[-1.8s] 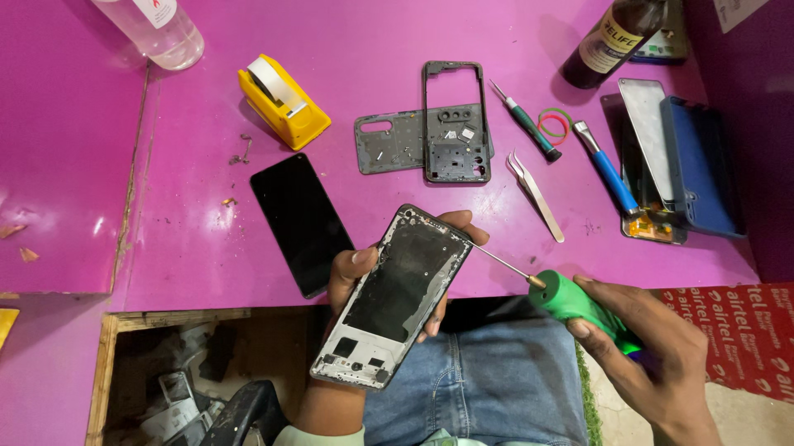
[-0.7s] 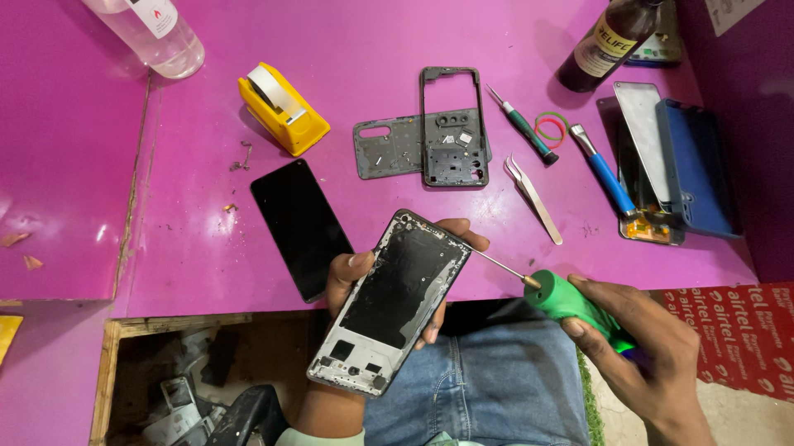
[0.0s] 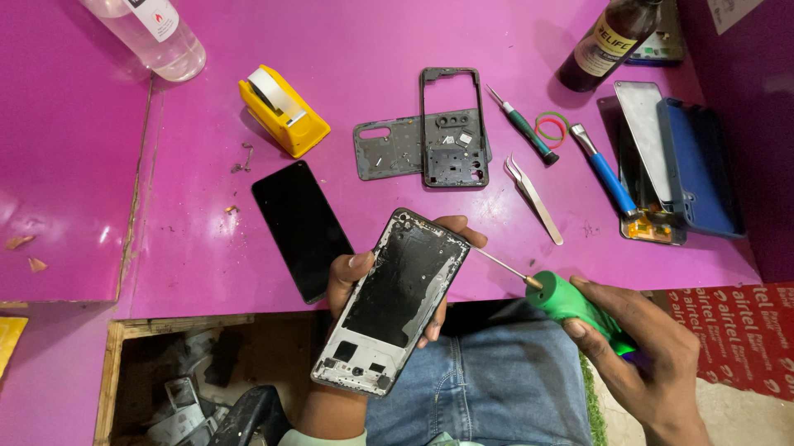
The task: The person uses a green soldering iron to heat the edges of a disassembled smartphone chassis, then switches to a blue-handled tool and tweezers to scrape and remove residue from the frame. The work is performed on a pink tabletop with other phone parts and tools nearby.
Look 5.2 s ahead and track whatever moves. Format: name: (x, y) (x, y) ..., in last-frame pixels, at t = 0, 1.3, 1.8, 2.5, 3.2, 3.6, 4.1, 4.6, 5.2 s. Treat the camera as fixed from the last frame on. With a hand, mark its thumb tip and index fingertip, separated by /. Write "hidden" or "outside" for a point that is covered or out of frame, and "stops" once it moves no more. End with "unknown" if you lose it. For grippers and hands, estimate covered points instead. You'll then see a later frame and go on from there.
smartphone chassis with glue residue: (391, 302) (387, 303) (387, 302) (405, 330) (407, 325) (399, 312) stops
green soldering iron: (576, 311) (569, 324) (572, 318) (548, 254) (574, 254) (567, 311) (567, 307) (564, 305) (573, 317)
left hand: (357, 256)/(465, 223) (351, 256)/(459, 224) (362, 254)/(462, 223) (418, 284)/(474, 223) (402, 251)/(469, 219) (391, 239)/(463, 224) (392, 240)/(464, 234) (394, 242)/(466, 236) (384, 243)/(460, 231)
right hand: (567, 322)/(583, 281) (564, 338)/(574, 299) (572, 331)/(580, 292) (501, 289)/(506, 250) (544, 264)/(550, 246) (564, 337)/(571, 281) (558, 330)/(566, 274) (557, 326)/(567, 271) (569, 339)/(573, 287)

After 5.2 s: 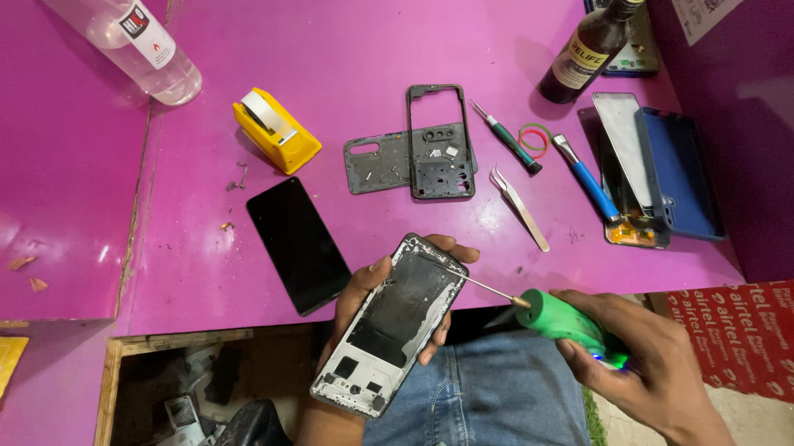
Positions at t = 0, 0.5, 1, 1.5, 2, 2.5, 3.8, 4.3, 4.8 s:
smartphone chassis with glue residue: (390, 326) (392, 327) (393, 329) (397, 328) (397, 327) (399, 327) (390, 331) (389, 343) (403, 345)
green soldering iron: (567, 323) (580, 317) (572, 314) (574, 307) (572, 310) (569, 307) (601, 227) (591, 227) (575, 239)
left hand: (377, 254)/(452, 241) (385, 260)/(460, 248) (387, 258)/(464, 250) (392, 258)/(463, 241) (390, 258)/(449, 240) (393, 258)/(451, 237) (404, 254)/(475, 256) (408, 264)/(479, 277) (435, 262)/(501, 290)
right hand: (564, 345)/(566, 293) (579, 342)/(586, 288) (567, 339)/(574, 285) (567, 329)/(577, 276) (562, 334)/(573, 279) (560, 331)/(569, 277) (616, 262)/(598, 197) (612, 263)/(585, 195) (596, 271)/(570, 209)

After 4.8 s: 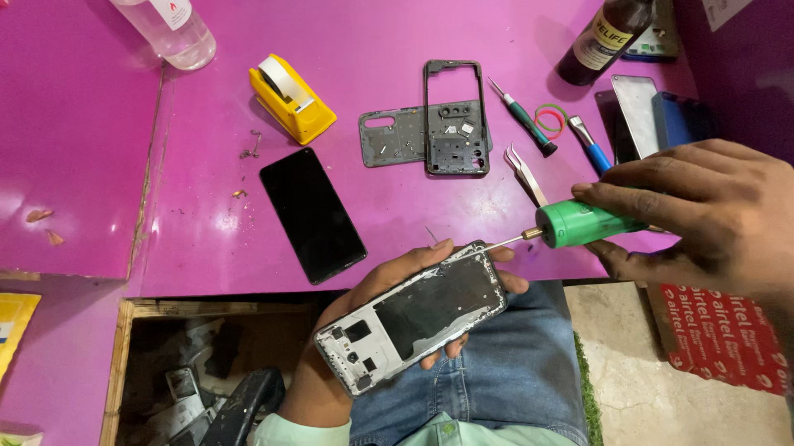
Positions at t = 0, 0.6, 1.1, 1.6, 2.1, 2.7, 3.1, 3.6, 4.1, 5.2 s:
smartphone chassis with glue residue: (411, 318) (427, 325) (447, 327) (460, 331) (417, 210) (369, 196) (359, 199) (370, 202) (356, 204) (324, 204)
green soldering iron: (584, 222) (571, 234) (567, 241) (556, 253) (528, 320) (516, 340) (515, 342) (513, 338) (509, 340) (533, 343)
left hand: (445, 238)/(509, 268) (469, 249)/(525, 268) (488, 256)/(534, 274) (504, 260)/(546, 311) (350, 169)/(428, 141) (285, 195)/(382, 141) (254, 245)/(346, 141) (257, 254)/(355, 143) (252, 268)/(347, 151) (213, 273)/(319, 161)
right hand: (603, 254)/(581, 191) (590, 258)/(569, 201) (582, 266)/(566, 212) (579, 268)/(553, 223) (525, 342)/(532, 299) (509, 361)/(514, 319) (513, 368)/(518, 320) (505, 365)/(510, 314) (502, 367)/(505, 314) (525, 370)/(528, 314)

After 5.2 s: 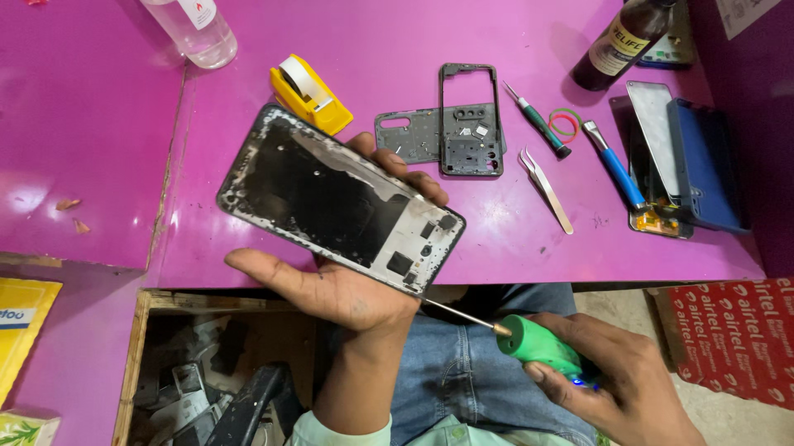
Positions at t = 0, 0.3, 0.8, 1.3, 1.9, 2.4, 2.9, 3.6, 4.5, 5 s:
smartphone chassis with glue residue: (340, 201) (352, 204) (372, 213) (390, 221) (406, 227) (432, 237) (422, 235) (407, 230) (351, 240) (377, 201)
green soldering iron: (541, 347) (536, 347) (528, 344) (521, 343) (516, 339) (508, 336) (504, 341) (486, 390) (464, 424) (549, 332)
left hand: (229, 265)/(337, 158) (243, 266)/(345, 152) (285, 253)/(378, 160) (306, 253)/(400, 174) (321, 254)/(424, 178) (349, 268)/(467, 205) (345, 269)/(454, 196) (339, 284)/(424, 185) (341, 315)/(352, 183) (303, 202)/(379, 149)
right hand: (533, 374)/(537, 318) (531, 376)/(533, 318) (522, 373)/(526, 320) (516, 374)/(520, 315) (514, 370)/(519, 315) (498, 367)/(503, 307) (502, 377)/(506, 315) (479, 408)/(486, 355) (472, 433)/(463, 388) (553, 355)/(552, 319)

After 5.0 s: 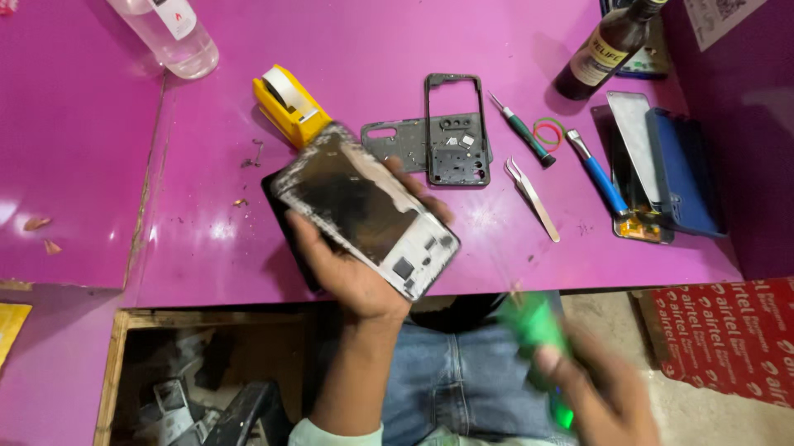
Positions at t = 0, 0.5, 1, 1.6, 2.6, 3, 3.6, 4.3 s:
smartphone chassis with glue residue: (365, 212) (394, 228) (345, 228) (355, 230) (374, 228) (379, 223) (371, 233) (374, 226)
green soldering iron: (538, 337) (612, 245) (595, 230) (620, 233) stops
blue-handled scraper tool: (598, 175) (598, 175) (598, 175) (598, 175) (598, 175) (579, 148) (693, 223) (509, 255)
left hand: (289, 214)/(366, 160) (332, 203)/(421, 186) (279, 217)/(363, 184) (294, 209)/(379, 186) (310, 212)/(398, 187) (316, 211)/(404, 181) (334, 255)/(388, 195) (309, 245)/(386, 191)
right hand: (543, 361)/(540, 324) (587, 258)/(629, 229) (572, 243)/(617, 219) (573, 247)/(624, 222) (614, 180)/(625, 165) (588, 169)/(592, 149) (619, 225)/(655, 206) (466, 261)/(467, 248)

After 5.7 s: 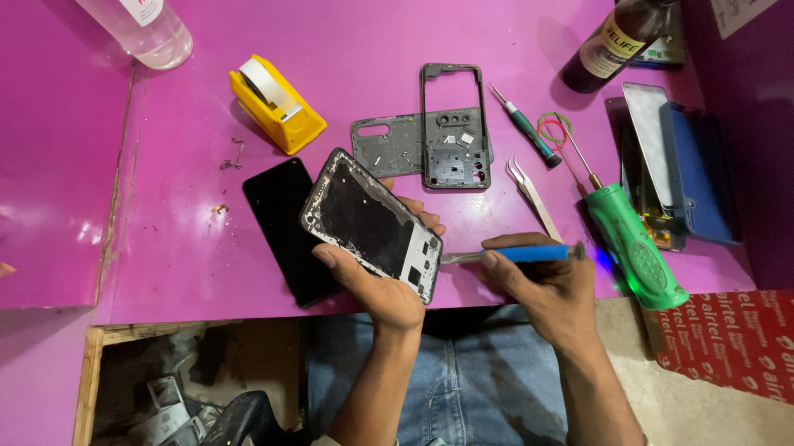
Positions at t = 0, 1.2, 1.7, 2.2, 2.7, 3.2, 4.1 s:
blue-handled scraper tool: (516, 255) (522, 251) (523, 291) (523, 248) (521, 260) (516, 283) (510, 316)
left hand: (309, 254)/(386, 187) (327, 275)/(391, 197) (323, 272)/(394, 198) (315, 260)/(391, 198) (310, 261)/(387, 195) (315, 254)/(403, 209) (323, 233)/(406, 189)
right hand: (494, 258)/(494, 247) (493, 243)/(480, 242) (481, 271)/(462, 264) (482, 261)/(479, 250) (475, 263)/(473, 258) (474, 279)/(469, 267) (465, 299)/(469, 284)

